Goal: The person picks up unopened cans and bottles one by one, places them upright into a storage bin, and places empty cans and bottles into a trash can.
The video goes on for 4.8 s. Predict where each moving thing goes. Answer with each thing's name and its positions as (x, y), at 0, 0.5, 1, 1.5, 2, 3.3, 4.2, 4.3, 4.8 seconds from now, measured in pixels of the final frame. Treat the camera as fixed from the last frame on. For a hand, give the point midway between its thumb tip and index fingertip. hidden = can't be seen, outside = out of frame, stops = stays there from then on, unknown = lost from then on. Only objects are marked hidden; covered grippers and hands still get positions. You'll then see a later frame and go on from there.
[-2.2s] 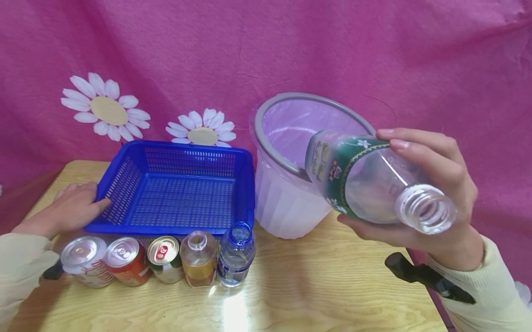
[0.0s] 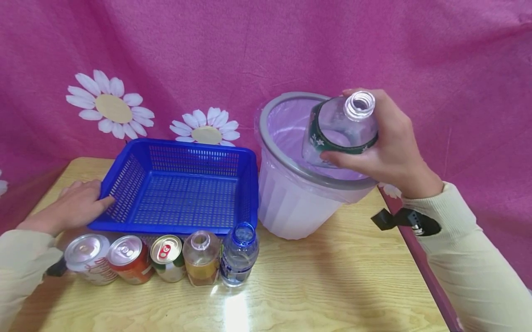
clear plastic bottle with green label: (341, 131) (329, 131) (324, 133) (318, 138) (320, 140) (316, 155) stops
right hand: (336, 129) (326, 128) (321, 129) (315, 133) (310, 135) (315, 128) (322, 123) (321, 122) (317, 131)

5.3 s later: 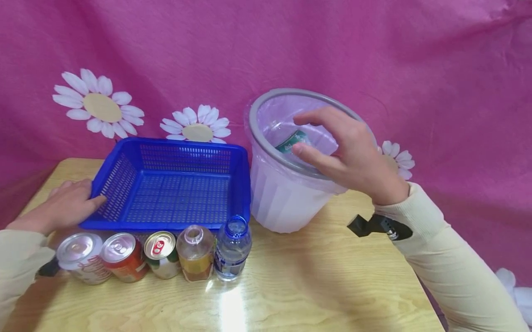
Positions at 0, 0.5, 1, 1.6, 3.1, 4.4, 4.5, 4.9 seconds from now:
right hand: (297, 138) (281, 160) (270, 173) (261, 193) (236, 223) (225, 234) (225, 235) (223, 239)

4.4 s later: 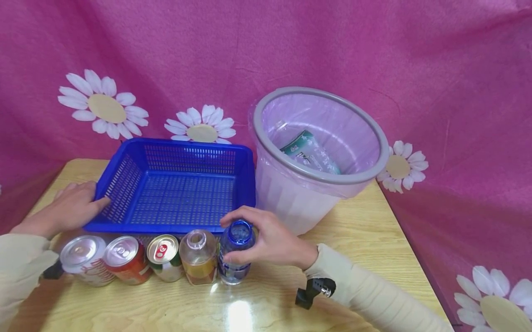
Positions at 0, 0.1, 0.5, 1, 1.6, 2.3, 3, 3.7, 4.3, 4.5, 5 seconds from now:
clear bottle with blue rim and label: (236, 252) (236, 252) (236, 252) (236, 252) (237, 252) (237, 254) (241, 257) (245, 258) (248, 258) stops
right hand: (229, 238) (229, 240) (226, 244) (228, 244) (229, 245) (230, 246) (233, 249) (236, 252) (239, 253) stops

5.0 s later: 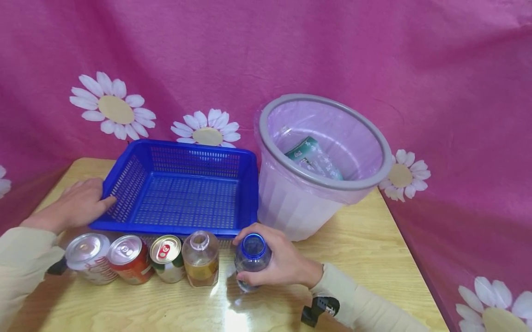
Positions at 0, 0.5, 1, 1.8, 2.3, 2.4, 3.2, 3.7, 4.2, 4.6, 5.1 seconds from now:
clear bottle with blue rim and label: (252, 259) (257, 255) (274, 249) (289, 249) (299, 251) (303, 251) (324, 252) (335, 251) (353, 245) (375, 238) (394, 231)
right hand: (243, 255) (246, 253) (262, 247) (276, 247) (286, 247) (287, 247) (307, 245) (317, 243) (334, 239) (353, 231) (372, 223)

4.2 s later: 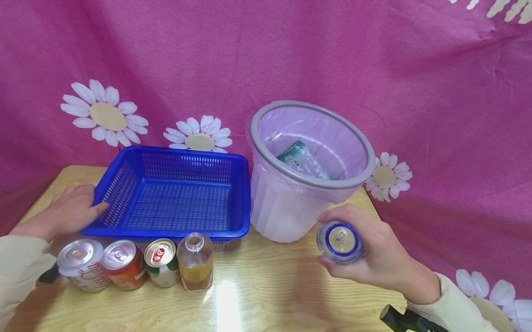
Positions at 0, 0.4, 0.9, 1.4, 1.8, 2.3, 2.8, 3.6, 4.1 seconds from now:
clear bottle with blue rim and label: (339, 241) (359, 232) (374, 224) (392, 211) (393, 198) (390, 182) (368, 158) (348, 146) (342, 145)
right hand: (322, 235) (339, 227) (355, 218) (370, 203) (371, 191) (368, 175) (351, 153) (332, 142) (328, 142)

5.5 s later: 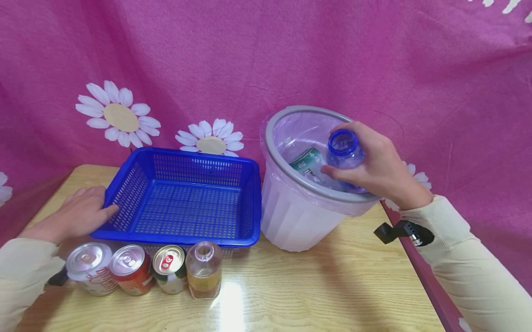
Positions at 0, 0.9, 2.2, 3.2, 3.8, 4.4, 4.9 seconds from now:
clear bottle with blue rim and label: (347, 159) (341, 180) stops
right hand: (330, 154) (320, 144) (332, 151) (331, 162) (315, 182) (301, 205) (290, 214)

